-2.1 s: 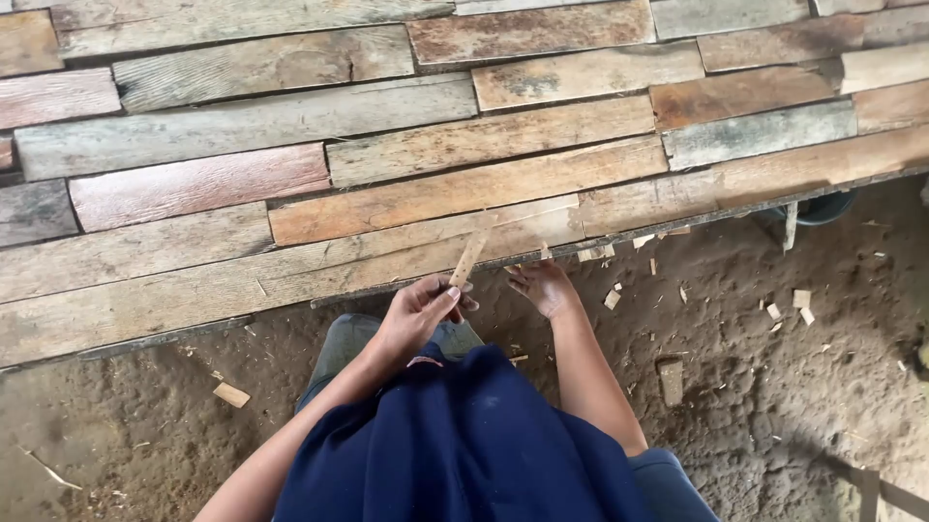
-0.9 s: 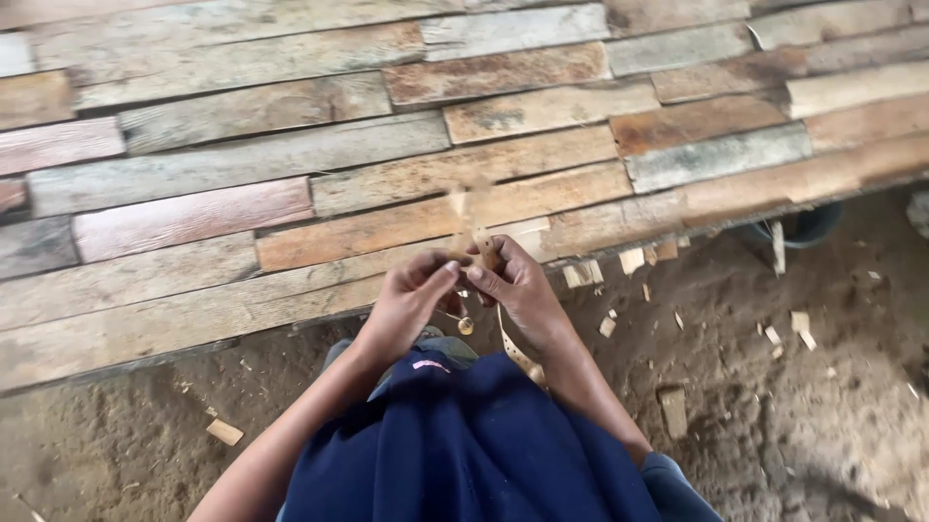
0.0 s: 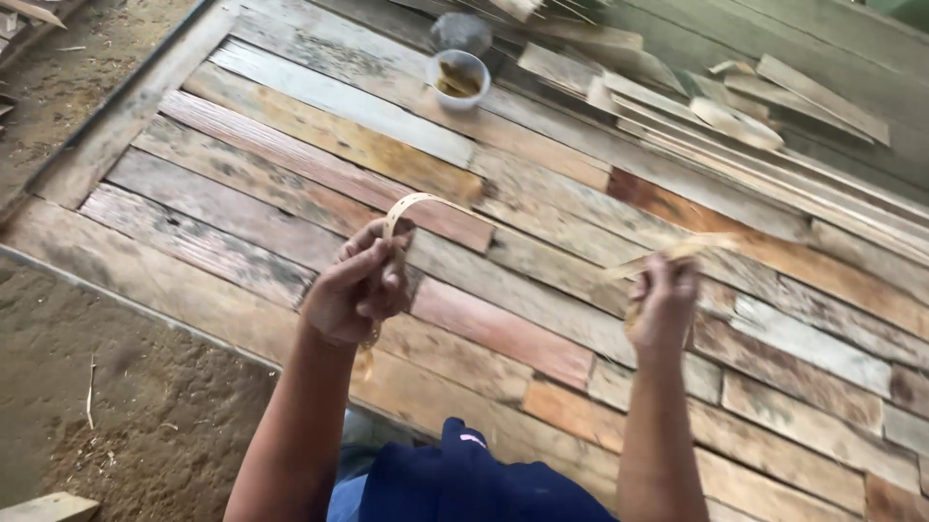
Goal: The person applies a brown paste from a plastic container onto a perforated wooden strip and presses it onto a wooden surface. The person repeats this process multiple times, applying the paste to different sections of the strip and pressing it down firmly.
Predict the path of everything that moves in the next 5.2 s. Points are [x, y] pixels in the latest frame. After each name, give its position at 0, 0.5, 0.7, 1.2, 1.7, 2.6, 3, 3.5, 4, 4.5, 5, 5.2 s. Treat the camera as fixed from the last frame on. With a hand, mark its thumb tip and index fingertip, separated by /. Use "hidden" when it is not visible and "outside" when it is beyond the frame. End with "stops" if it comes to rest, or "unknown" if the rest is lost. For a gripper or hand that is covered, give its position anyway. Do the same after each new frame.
clear plastic cup of brown paste: [459, 80] [459, 80] [460, 78] [344, 220] [327, 244] stops
long perforated tan strip: [421, 202] [329, 119] [317, 109] [271, 91] [323, 167] [308, 167] [326, 153] [350, 169] [221, 233] [205, 237] [353, 278] [349, 277]
curled perforated tan strip: [639, 268] [422, 183] [416, 168] stops
left hand: [380, 248]/[401, 230] [322, 137]/[342, 128] [301, 137]/[322, 131] [263, 104]/[283, 104] [303, 198]/[317, 203] [273, 251]/[281, 269] [285, 256]/[289, 269] [227, 233]/[232, 246] [81, 240]/[86, 269] [130, 237]/[139, 260] [295, 284]/[304, 230] [300, 279]/[313, 228]
right hand: [654, 255]/[660, 261] [420, 130]/[427, 126] [452, 112]/[453, 104] [356, 242]/[351, 230] [326, 180]/[315, 190] [370, 22]/[387, 24] [306, 277]/[273, 240] [335, 280]/[308, 247] [333, 272]/[311, 234] [271, 238]/[285, 256] [332, 251]/[335, 260] [324, 247]/[326, 258]

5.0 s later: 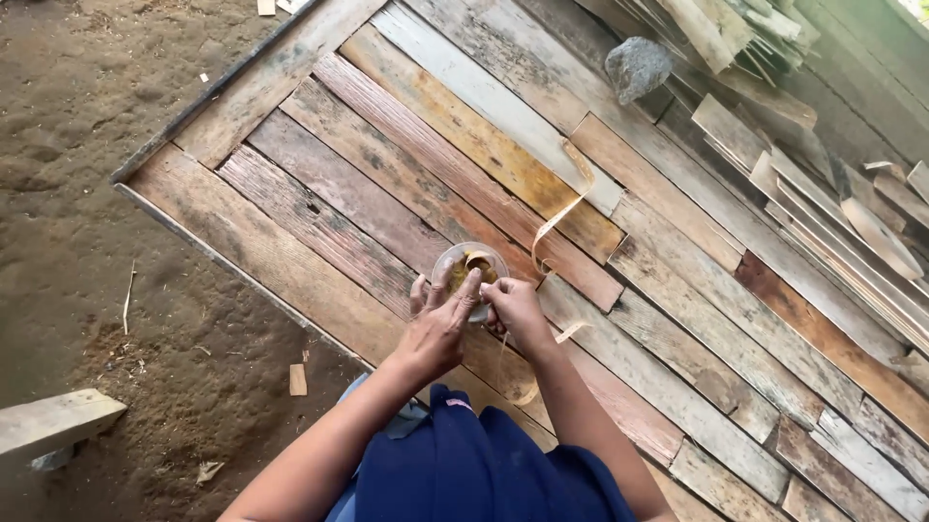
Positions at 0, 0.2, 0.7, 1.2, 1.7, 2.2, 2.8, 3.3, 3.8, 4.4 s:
long perforated tan strip: [508, 334] [502, 330] [562, 303] [510, 323] [480, 261] [458, 247] [258, 113] [311, 171] [390, 245] [212, 155]
left hand: [452, 328]/[478, 277] [450, 317]/[475, 268] [463, 330]/[491, 282] [487, 261]/[489, 265] [421, 236]/[427, 235] [408, 173]/[412, 184] outside [166, 36]/[174, 28] [330, 166]/[350, 168] [179, 47]/[224, 65]
right hand: [482, 291]/[483, 301] [478, 287]/[478, 299] [578, 272]/[569, 284] [494, 300]/[488, 296] [551, 280]/[557, 266] [429, 288]/[456, 255] [435, 295]/[462, 260] [425, 284]/[462, 258] [488, 294]/[480, 257] [214, 177]/[216, 188]

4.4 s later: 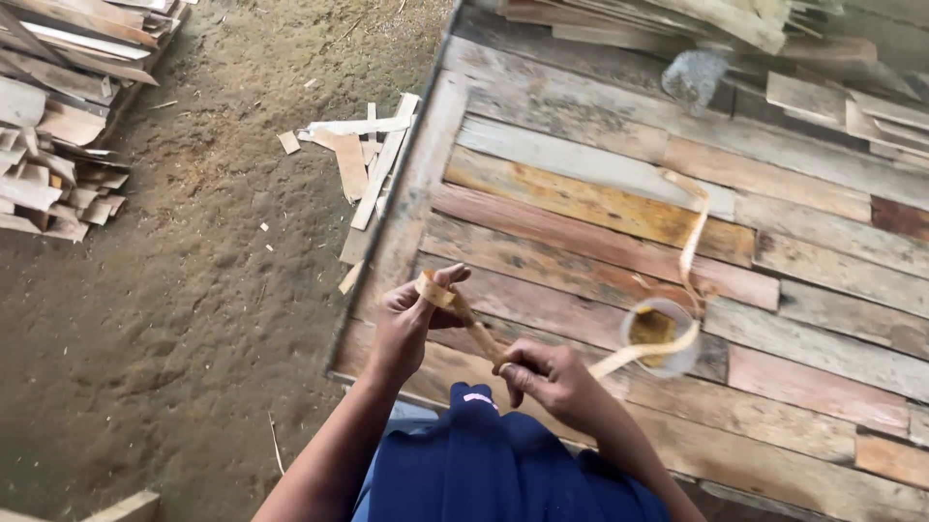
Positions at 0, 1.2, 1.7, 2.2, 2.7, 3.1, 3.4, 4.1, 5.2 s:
long perforated tan strip: [493, 352] [436, 185] [437, 178] [440, 174] [440, 173] [439, 171] [438, 173] [432, 186] [422, 206]
left hand: [443, 278]/[463, 271] [457, 52]/[461, 41] [475, 67]/[483, 60] [485, 74]/[483, 68] [483, 75]/[479, 55] [480, 75]/[488, 63] [478, 86]/[486, 68] [464, 117]/[473, 101] [442, 164]/[454, 151]
right hand: [503, 370]/[501, 377] [422, 246]/[419, 253] [418, 216]/[411, 226] [417, 214]/[411, 224] [417, 215]/[411, 223] [416, 222]/[412, 230] [416, 215]/[409, 226] [417, 218]/[406, 227] [400, 250]/[403, 257]

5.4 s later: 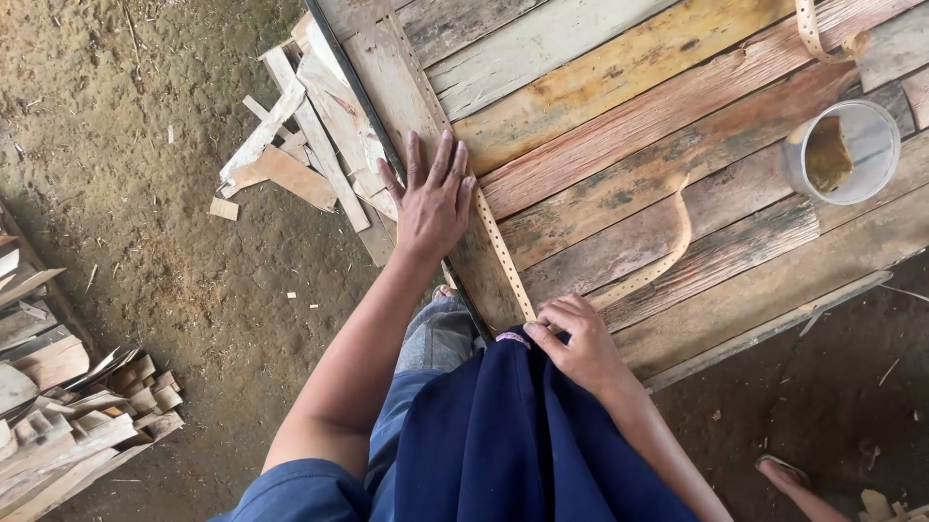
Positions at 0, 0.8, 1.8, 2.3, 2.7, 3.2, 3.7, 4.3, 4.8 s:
long perforated tan strip: [502, 254] [505, 245] [523, 269] [523, 278] [531, 297] [539, 304] [540, 307] [556, 331] [566, 353]
left hand: [472, 177]/[462, 144] [482, 62]/[462, 13] [527, 168]/[529, 124] [529, 168]/[527, 120] [555, 223]/[559, 178] [560, 226]/[562, 179] [563, 226]/[563, 181] [600, 258]/[588, 203] [616, 289]/[620, 244]
right hand: [526, 324]/[542, 331] [551, 339]/[564, 352] [555, 340]/[562, 361] [553, 343]/[561, 366] [549, 347]/[554, 362] [566, 361]/[587, 384] [586, 393]/[589, 411] [587, 386]/[587, 407] [585, 383]/[584, 404]

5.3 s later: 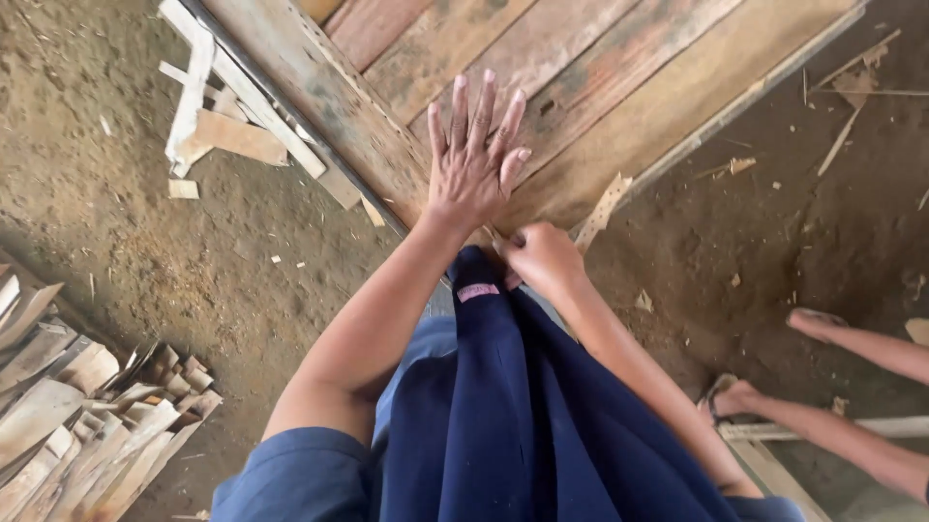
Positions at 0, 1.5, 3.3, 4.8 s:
long perforated tan strip: [417, 152] [363, 109] [331, 48] [348, 53]
left hand: [526, 152]/[519, 94] [462, 117]/[442, 60] outside outside
right hand: [498, 243]/[512, 271] [620, 130]/[636, 120] [459, 148]/[462, 126] [463, 148]/[466, 128]

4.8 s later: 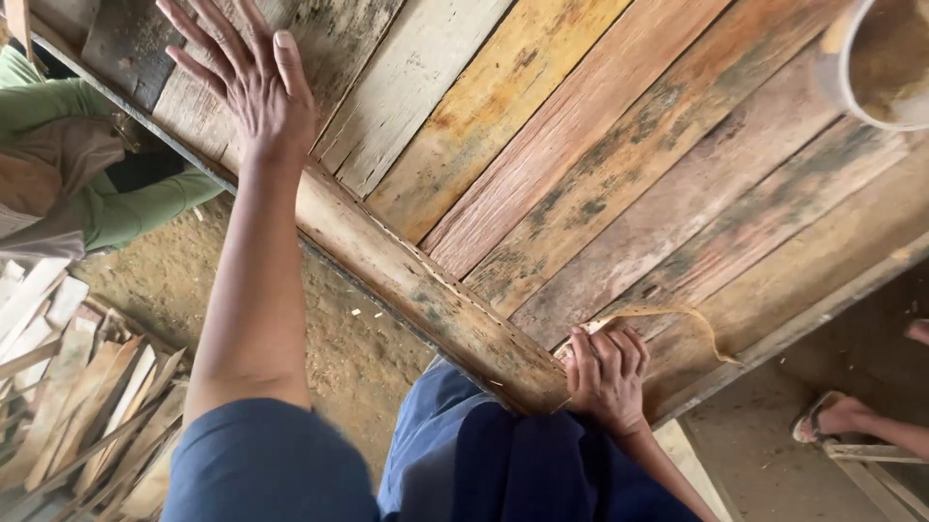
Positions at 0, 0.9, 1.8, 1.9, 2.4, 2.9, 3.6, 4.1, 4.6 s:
clear plastic cup of brown paste: [881, 61] [881, 61] [881, 61] [881, 61] [885, 57] outside stops
long perforated tan strip: [457, 290] [450, 308] [520, 316] stops
left hand: [277, 40]/outside [550, 352]/[509, 314] outside outside outside outside outside unknown
right hand: [571, 347]/[573, 330] [605, 372]/[602, 360] outside outside outside outside outside outside outside

